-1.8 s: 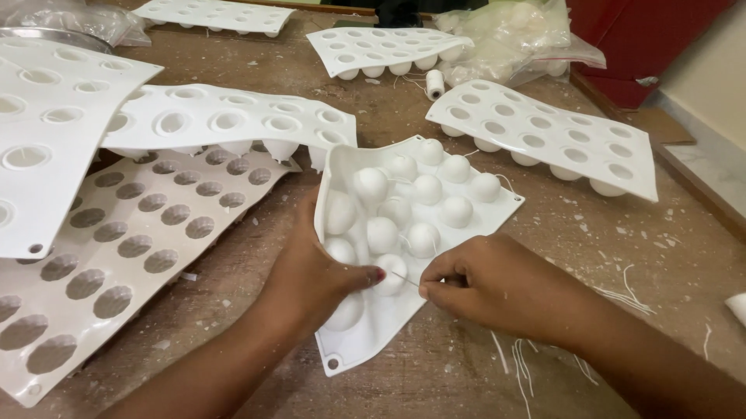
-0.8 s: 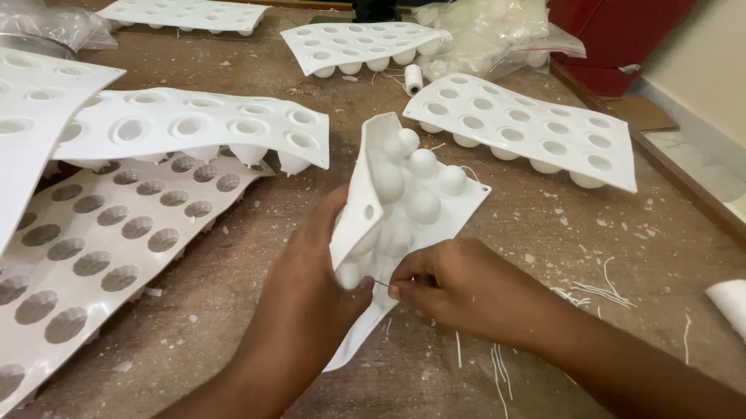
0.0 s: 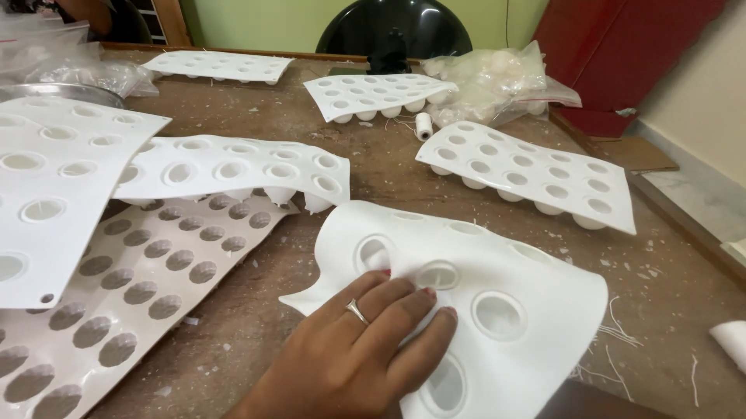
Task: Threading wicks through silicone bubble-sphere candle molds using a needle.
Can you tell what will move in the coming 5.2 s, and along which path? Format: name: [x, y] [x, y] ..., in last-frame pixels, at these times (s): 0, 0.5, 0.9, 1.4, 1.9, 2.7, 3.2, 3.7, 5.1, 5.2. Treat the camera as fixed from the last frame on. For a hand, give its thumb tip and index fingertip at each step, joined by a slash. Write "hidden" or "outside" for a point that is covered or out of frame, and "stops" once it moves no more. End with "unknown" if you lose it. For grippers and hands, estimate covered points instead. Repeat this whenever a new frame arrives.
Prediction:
white silicone sphere mold: [466, 297] [464, 280] [471, 284] [378, 218] [370, 207] [344, 259] [392, 256] [402, 250] [399, 258] [402, 258]
long metal needle: hidden hidden hidden [436, 258] [437, 186] [348, 309] [383, 261] [379, 242] [389, 272] [389, 275]
short white wick: hidden hidden hidden [425, 248] [419, 177] hidden hidden hidden hidden hidden
left hand: [425, 343]/[441, 309] [417, 310]/[421, 296] [389, 285]/[384, 258] [333, 237]/[313, 204] [305, 239]/[290, 226] [318, 264]/[308, 227] [316, 236]/[318, 241] [323, 279]/[307, 236] [365, 273]/[350, 259] [366, 278]/[351, 269]
right hand: [405, 285]/[399, 272] [408, 271]/[402, 259] [424, 268]/[419, 255] [444, 272]/[448, 264] [451, 194]/[450, 189] [367, 310]/[371, 305] [406, 263]/[395, 257] [393, 259]/[395, 270] [400, 286]/[405, 274] [401, 291]/[407, 278]

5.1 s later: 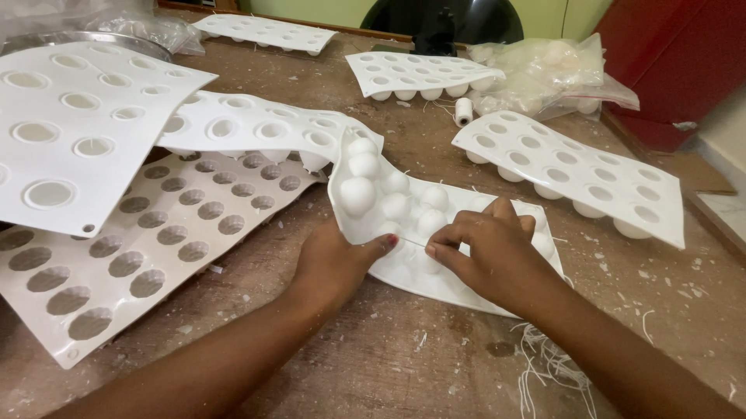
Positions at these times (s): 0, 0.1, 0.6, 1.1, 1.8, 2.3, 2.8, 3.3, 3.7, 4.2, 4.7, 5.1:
white silicone sphere mold: [425, 230] [429, 232] [459, 221] [442, 231] [471, 230] [463, 273] [465, 272] [472, 249] [433, 234] [435, 230] [436, 234] [426, 249]
long metal needle: [414, 243] [414, 247] [413, 253] [413, 260] hidden hidden [393, 214] [433, 150] [496, 191] [549, 276] [542, 243] [561, 209]
short white wick: hidden hidden hidden [429, 319] hidden hidden hidden hidden hidden [478, 253] stops
left hand: [392, 240]/[378, 227] [392, 246]/[377, 237] [404, 255]/[396, 236] [397, 247]/[384, 237] [398, 275]/[414, 248] [392, 290]/[409, 258] [392, 287]/[416, 256] [396, 291]/[415, 247] [387, 247]/[373, 216] [336, 188]/[334, 188] [346, 202]/[338, 206] [334, 272]/[301, 279]
right hand: [424, 258]/[429, 248] [424, 262]/[431, 252] [414, 264]/[419, 254] [418, 278]/[432, 290] [524, 212]/[519, 212] [387, 244]/[397, 241] [390, 197]/[400, 199] [451, 104]/[452, 112] [521, 147]/[517, 151] [526, 241]/[521, 232] [540, 213]/[540, 209] [570, 174]/[565, 181]

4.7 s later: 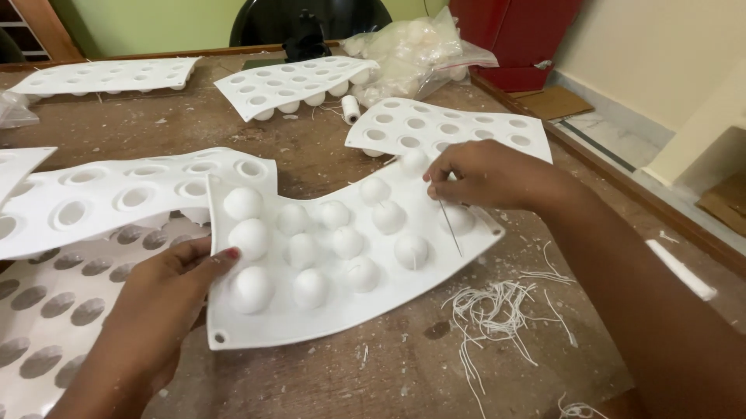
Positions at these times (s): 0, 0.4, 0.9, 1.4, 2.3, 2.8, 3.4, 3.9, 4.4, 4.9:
white silicone sphere mold: [350, 247] [343, 267] [335, 260] stops
long metal needle: [449, 223] [452, 189] [367, 296] [354, 325] [383, 350] [389, 340] [368, 346] [376, 349] [378, 346] [369, 345]
pile of cut white wicks: [492, 311] [492, 311] [492, 311] [492, 311] [502, 313] [499, 307] [499, 307] [499, 307] [511, 303] [510, 310]
left hand: [233, 252]/[232, 255] [245, 332]/[211, 352] [360, 359]/[367, 295] [346, 329]/[357, 292] [391, 349]/[404, 326] [384, 361]/[398, 327] [365, 350]/[375, 322] [372, 355]/[387, 330] [369, 356]/[385, 333] [366, 348]/[382, 326]
right hand: [437, 197]/[438, 191] [447, 155]/[448, 161] [371, 243]/[363, 244] [445, 274]/[443, 271] [492, 282]/[488, 281] [517, 249]/[506, 238] [548, 283]/[541, 276] [547, 298]/[542, 289] [562, 267]/[557, 264] [520, 241]/[514, 238]

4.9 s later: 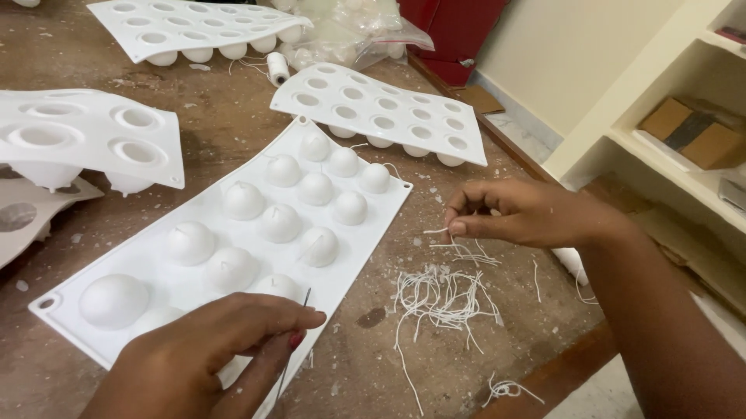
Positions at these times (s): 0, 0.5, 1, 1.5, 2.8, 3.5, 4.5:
long metal needle: [294, 343] [300, 337] [297, 345] [303, 348] [303, 345] [302, 332] [278, 330]
short white wick: hidden hidden hidden hidden [505, 348] [359, 285] [310, 296]
pile of cut white wicks: [441, 297] [441, 297] [434, 302] [440, 301] [476, 274] stops
left hand: [291, 348]/[310, 321] [293, 353]/[314, 326] [292, 359]/[309, 327] [293, 361]/[311, 334] [297, 359]/[317, 330] [297, 327]/[298, 287] [288, 312]/[285, 291]
right hand: [457, 228]/[448, 225] [455, 240]/[446, 234] [457, 330]/[438, 306] [479, 302]/[464, 286] [509, 346]/[493, 336] [374, 281]/[366, 273] [329, 295]/[328, 301]

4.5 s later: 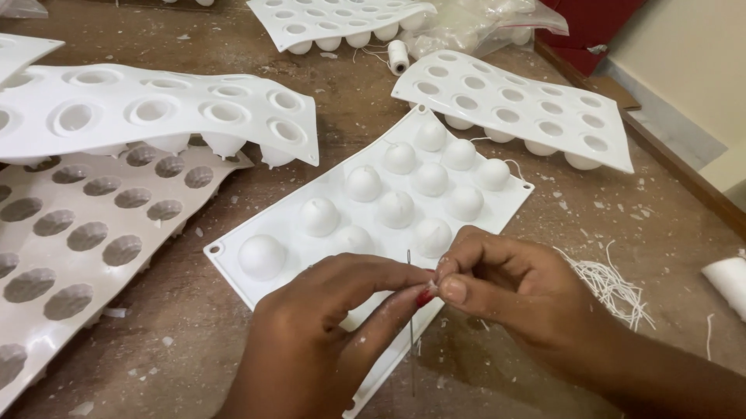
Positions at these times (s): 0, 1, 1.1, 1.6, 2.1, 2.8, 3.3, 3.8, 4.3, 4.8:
long metal needle: [410, 314] [393, 317] [405, 293] [407, 326] [422, 317] [431, 331] [430, 331] [430, 331] [415, 328] [414, 313]
short white wick: [435, 286] [438, 291] [439, 289] [438, 298] [463, 282] [453, 292] [454, 294] [452, 283] [440, 293] [433, 295]
left hand: [421, 299]/[418, 278] [408, 285]/[405, 282] [408, 280]/[409, 265] [428, 303]/[417, 287] [413, 298]/[396, 268] [427, 318]/[409, 287] [425, 320]/[410, 289] [432, 319]/[413, 291] [424, 311]/[433, 283] [413, 306]/[417, 292]
right hand: [451, 289]/[444, 294] [450, 295]/[441, 302] [452, 293]/[444, 299] [449, 301]/[438, 304] [473, 294]/[477, 281] [466, 298]/[479, 291] [468, 301]/[481, 295] [465, 292]/[479, 287] [452, 299]/[455, 288] [445, 309]/[450, 296]

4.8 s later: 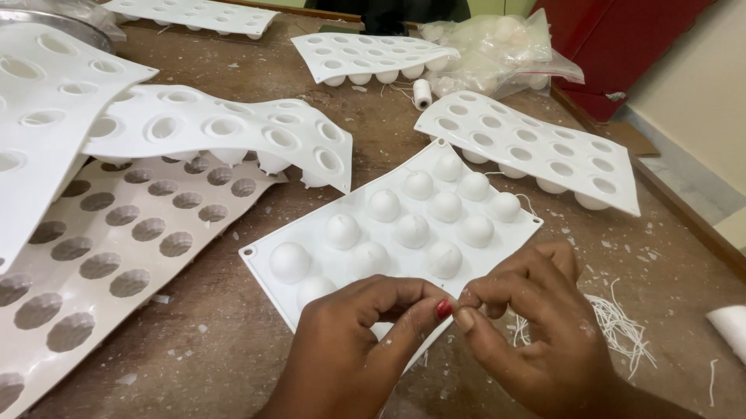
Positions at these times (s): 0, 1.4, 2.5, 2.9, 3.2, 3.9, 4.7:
long metal needle: [436, 320] [427, 327] [441, 339] [441, 339] [439, 340] [438, 335] [443, 323]
short white wick: [453, 306] [473, 303] [470, 309] [471, 305] [468, 306] [450, 303] [437, 293]
left hand: [436, 313]/[439, 302] [428, 312]/[425, 294] [435, 325]/[420, 314] [435, 326]/[421, 314] [434, 326]/[422, 312] [439, 326]/[429, 267] [419, 293]/[427, 289]
right hand: [464, 320]/[468, 309] [485, 309]/[492, 302] [485, 315]/[494, 307] [491, 313]/[496, 308] [484, 314]/[491, 308] [461, 312]/[468, 306] [455, 306]/[456, 302]

